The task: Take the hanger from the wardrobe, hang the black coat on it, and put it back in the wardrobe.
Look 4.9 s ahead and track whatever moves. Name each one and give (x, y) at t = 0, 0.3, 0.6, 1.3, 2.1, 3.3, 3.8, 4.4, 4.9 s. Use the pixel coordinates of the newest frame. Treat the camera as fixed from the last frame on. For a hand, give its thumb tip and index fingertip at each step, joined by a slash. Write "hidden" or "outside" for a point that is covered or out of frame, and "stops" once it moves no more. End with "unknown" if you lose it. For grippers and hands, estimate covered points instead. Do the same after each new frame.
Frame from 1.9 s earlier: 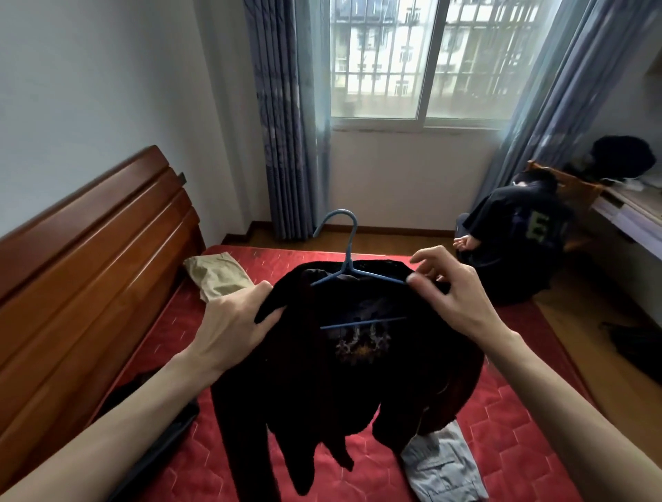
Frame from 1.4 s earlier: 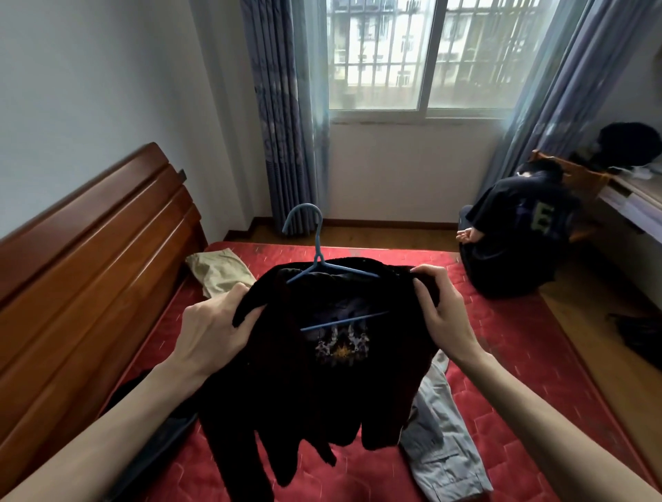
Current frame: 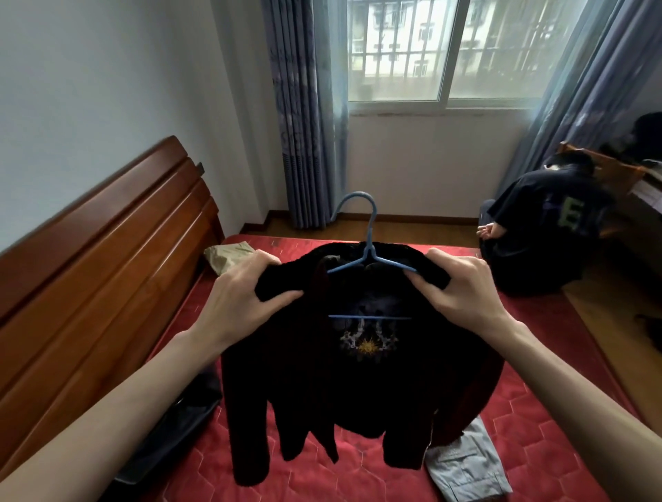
blue clothes hanger: (369, 258) (390, 252) (391, 253) (394, 284) (443, 297) hidden hidden hidden hidden
black and maroon coat: (357, 352) (364, 344) (375, 340) (379, 387) (404, 397) hidden hidden hidden hidden
left hand: (297, 291)/(281, 271) (295, 281)/(283, 259) (311, 263)/(307, 238) (397, 274)/(383, 296) (411, 302)/(395, 308) unknown
right hand: (410, 267)/(428, 275) (426, 265)/(438, 274) (427, 269)/(438, 275) (429, 309)/(432, 289) (463, 314)/(467, 315) unknown

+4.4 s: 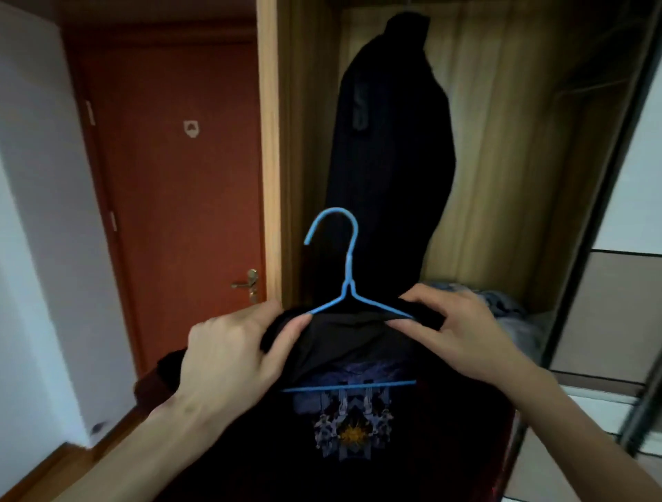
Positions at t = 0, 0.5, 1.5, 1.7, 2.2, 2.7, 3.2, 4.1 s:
blue clothes hanger: (349, 290) (456, 184) (526, 12) (516, 2) outside (497, 9) (493, 24) (485, 45)
black and maroon coat: (352, 424) (472, 331) (533, 144) (517, 133) (503, 109) (496, 117) (499, 130) (486, 171)
left hand: (300, 316)/(272, 333) (416, 213)/(399, 228) (480, 61)/(477, 55) (473, 54)/(468, 47) (470, 44)/(467, 34) (474, 49)/(471, 39) (476, 52)/(474, 44) (476, 128)/(477, 110)
right hand: (393, 315)/(392, 308) (499, 222)/(518, 229) (551, 26)/(570, 22) (543, 9)/(563, 1) outside (522, 9)/outside (504, 25)/(523, 11) (518, 139)/(548, 99)

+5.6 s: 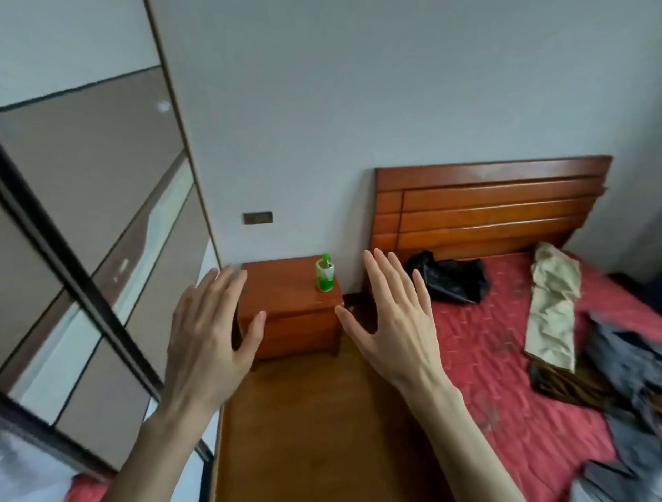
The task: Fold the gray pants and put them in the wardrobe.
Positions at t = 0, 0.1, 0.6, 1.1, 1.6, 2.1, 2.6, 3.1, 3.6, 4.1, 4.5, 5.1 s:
light gray pants: (615, 483) (615, 483) (615, 483) (615, 483) (615, 483) (615, 483) (615, 483) (615, 483) outside outside outside outside
left hand: (259, 312)/(240, 272) (310, 303)/(291, 266) (463, 289)/(451, 265) (542, 282)/(541, 261) (655, 326)/outside outside (650, 492)/(656, 480) outside outside outside outside outside
right hand: (341, 304)/(370, 251) (386, 299)/(416, 253) (522, 307)/(557, 283) (597, 308)/(648, 299) outside outside outside outside outside outside outside outside

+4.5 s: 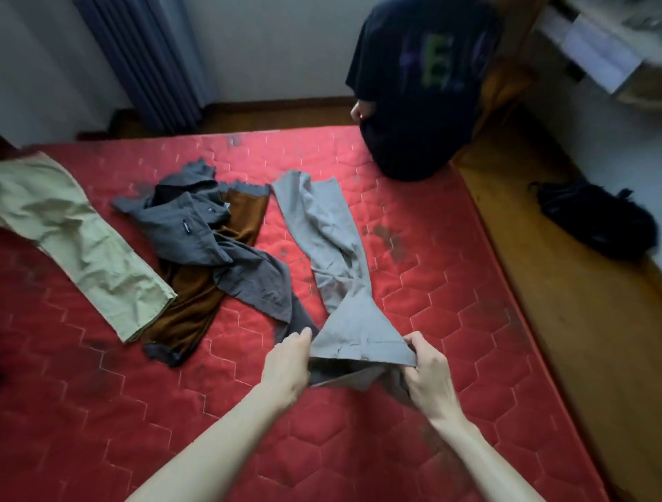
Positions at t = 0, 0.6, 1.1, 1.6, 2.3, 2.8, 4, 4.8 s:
light gray pants: (341, 279) (317, 262) (256, 220) (226, 145) outside outside (188, 182) (134, 54)
left hand: (304, 361)/(307, 349) (128, 203)/(148, 146) outside outside unknown
right hand: (402, 363)/(398, 354) (438, 265)/(425, 248) (396, 220)/(368, 113) outside unknown

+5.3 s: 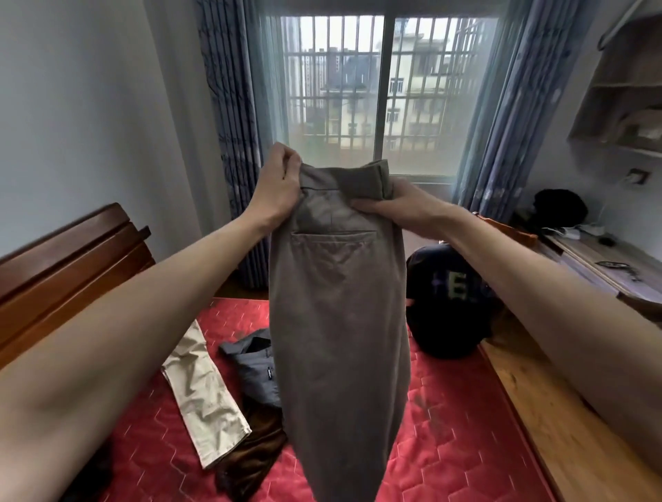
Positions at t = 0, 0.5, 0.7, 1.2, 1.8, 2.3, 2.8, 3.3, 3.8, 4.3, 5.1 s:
light gray pants: (339, 326) (362, 375) (364, 418) (345, 365) (367, 280) (352, 442) (353, 477) (355, 491) stops
left hand: (295, 153)/(297, 164) (341, 298)/(333, 295) (335, 366)/(329, 367) (325, 261)/(320, 261) (347, 258)/(341, 254) outside outside outside outside outside outside
right hand: (351, 205)/(348, 196) (378, 300)/(370, 290) (393, 367)/(380, 361) (365, 259)/(364, 262) (403, 256)/(390, 244) outside outside outside outside outside outside

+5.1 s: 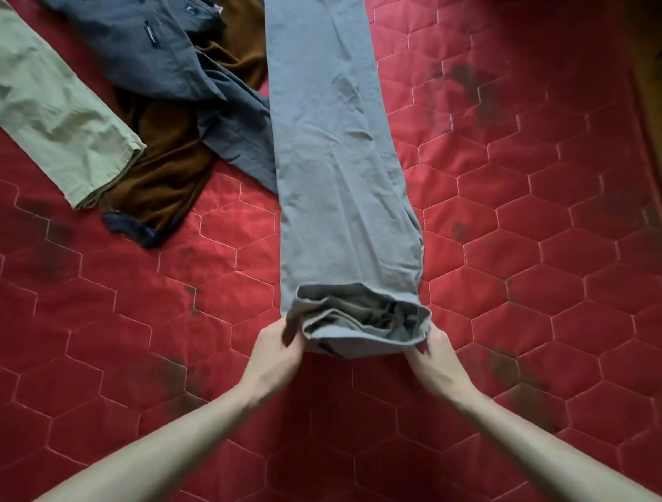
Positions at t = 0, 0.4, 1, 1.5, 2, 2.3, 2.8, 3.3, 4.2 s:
light gray pants: (346, 212) (343, 213) (341, 194) (339, 190) (345, 198) (342, 190) (341, 187) (352, 237) (351, 245)
left hand: (306, 317)/(309, 327) (294, 293)/(295, 318) (296, 263)/(292, 261) (336, 275)/(333, 240) (329, 278)/(334, 238) (282, 262)/(310, 244) (290, 278)/(312, 246) (305, 313)/(306, 326) (297, 317)/(295, 314)
right hand: (396, 330)/(390, 316) (378, 293)/(384, 285) (395, 237)/(397, 256) (365, 239)/(367, 209) (355, 264)/(366, 224) (415, 257)/(381, 234) (409, 256)/(383, 244) (436, 320)/(424, 319) (429, 285)/(416, 285)

